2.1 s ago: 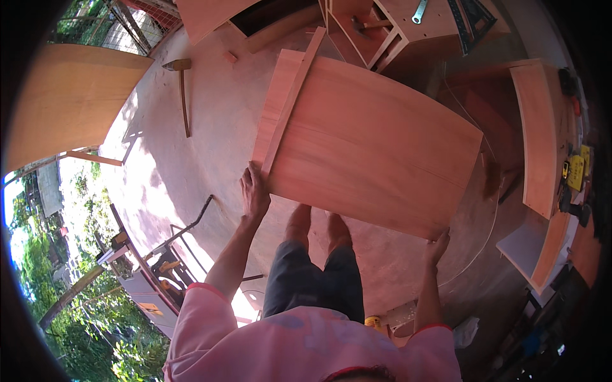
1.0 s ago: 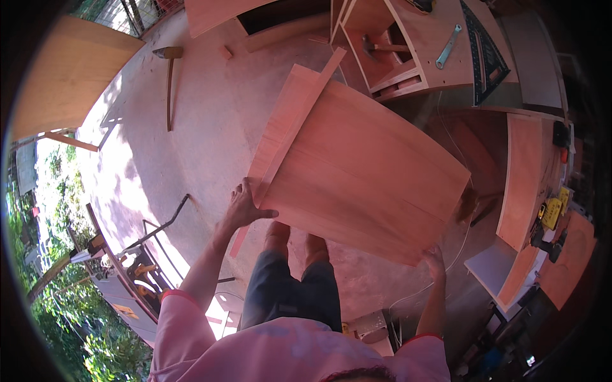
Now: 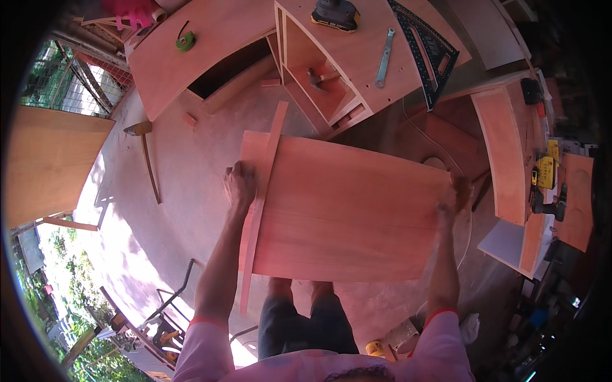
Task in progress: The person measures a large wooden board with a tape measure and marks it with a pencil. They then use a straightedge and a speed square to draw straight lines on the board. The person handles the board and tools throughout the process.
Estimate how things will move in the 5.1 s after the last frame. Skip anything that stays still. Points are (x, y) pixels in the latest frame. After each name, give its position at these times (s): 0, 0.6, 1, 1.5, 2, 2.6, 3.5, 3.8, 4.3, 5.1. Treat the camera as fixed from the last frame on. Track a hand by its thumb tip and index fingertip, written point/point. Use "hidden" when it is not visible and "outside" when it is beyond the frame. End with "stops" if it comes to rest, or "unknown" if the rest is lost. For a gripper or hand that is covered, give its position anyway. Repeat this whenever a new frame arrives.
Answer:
large plywood board: (346, 208) (302, 217) stops
long wooden strip: (259, 202) (262, 189) (339, 237) (379, 231) stops
black speed square: (429, 53) (429, 53) (429, 51) (501, 90) (351, 212) (292, 226) (299, 172) (298, 173) (297, 173) (304, 172)
left hand: (252, 167)/(241, 163) (262, 221)/(247, 209) (319, 273)/(315, 263) (388, 228)/(386, 219) (343, 268)/(305, 224) (256, 255)/(253, 250) (278, 231)/(266, 224) (276, 234)/(265, 225) (273, 235)/(262, 235) (307, 257)/(301, 244)
right hand: (436, 201)/(436, 206) (437, 190)/(447, 189) (437, 86)/(428, 92) (503, 154)/(494, 161) (397, 288)/(412, 275) (393, 210)/(396, 207) (373, 145)/(377, 141) (369, 145)/(375, 142) (367, 143)/(375, 144) (355, 150)/(364, 141)

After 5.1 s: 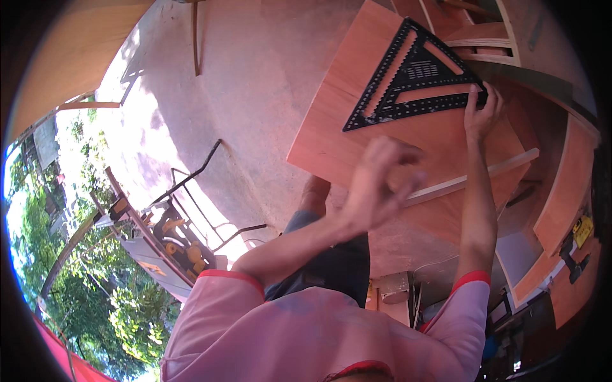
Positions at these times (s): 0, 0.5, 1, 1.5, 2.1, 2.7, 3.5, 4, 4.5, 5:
yellow pencil: hidden hidden hidden (298, 101) (336, 117) (333, 114) (355, 65) (346, 80) (314, 158) (335, 117)
right hand: (473, 85)/(484, 81) (443, 58)/(454, 46) (442, 59)/(453, 46) (427, 51)/(446, 47) (428, 45)/(444, 46) (428, 50)/(449, 47) (433, 51)/(452, 50) stops

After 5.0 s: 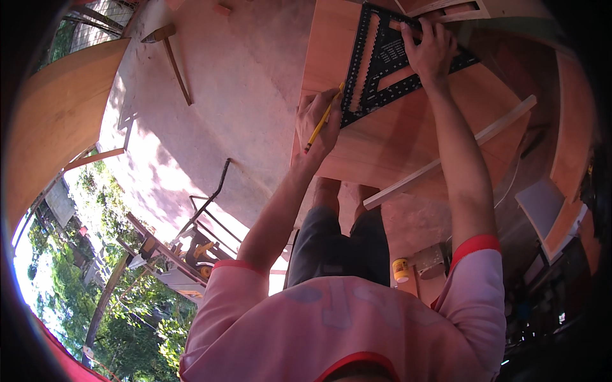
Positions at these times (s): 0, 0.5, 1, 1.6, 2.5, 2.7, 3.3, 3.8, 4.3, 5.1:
long wooden strip: (464, 150) (464, 150) (464, 150) (458, 149) (478, 173) stops
black speed square: (387, 57) (389, 60) (393, 57) (525, 175) (344, 165) (371, 139) stops
yellow pencil: (323, 119) (329, 61) (275, 103) (379, 184) (252, 222) (254, 222) (305, 187) (326, 166) stops
left hand: (335, 103)/(336, 92) (348, 45)/(349, 41) (281, 85)/(290, 71) (387, 196)/(386, 181) (255, 213)/(250, 206) (256, 213)/(253, 206) (317, 185)/(309, 175) (335, 166)/(332, 151) (336, 167)/(332, 155) (338, 168)/(331, 159)
right hand: (403, 26)/(420, 19) (403, 25)/(420, 18) (412, 18)/(419, 13) (519, 226)/(533, 219) (347, 202)/(346, 205) (369, 179)/(368, 180) (372, 168)/(374, 165) (374, 169)/(381, 161) stops

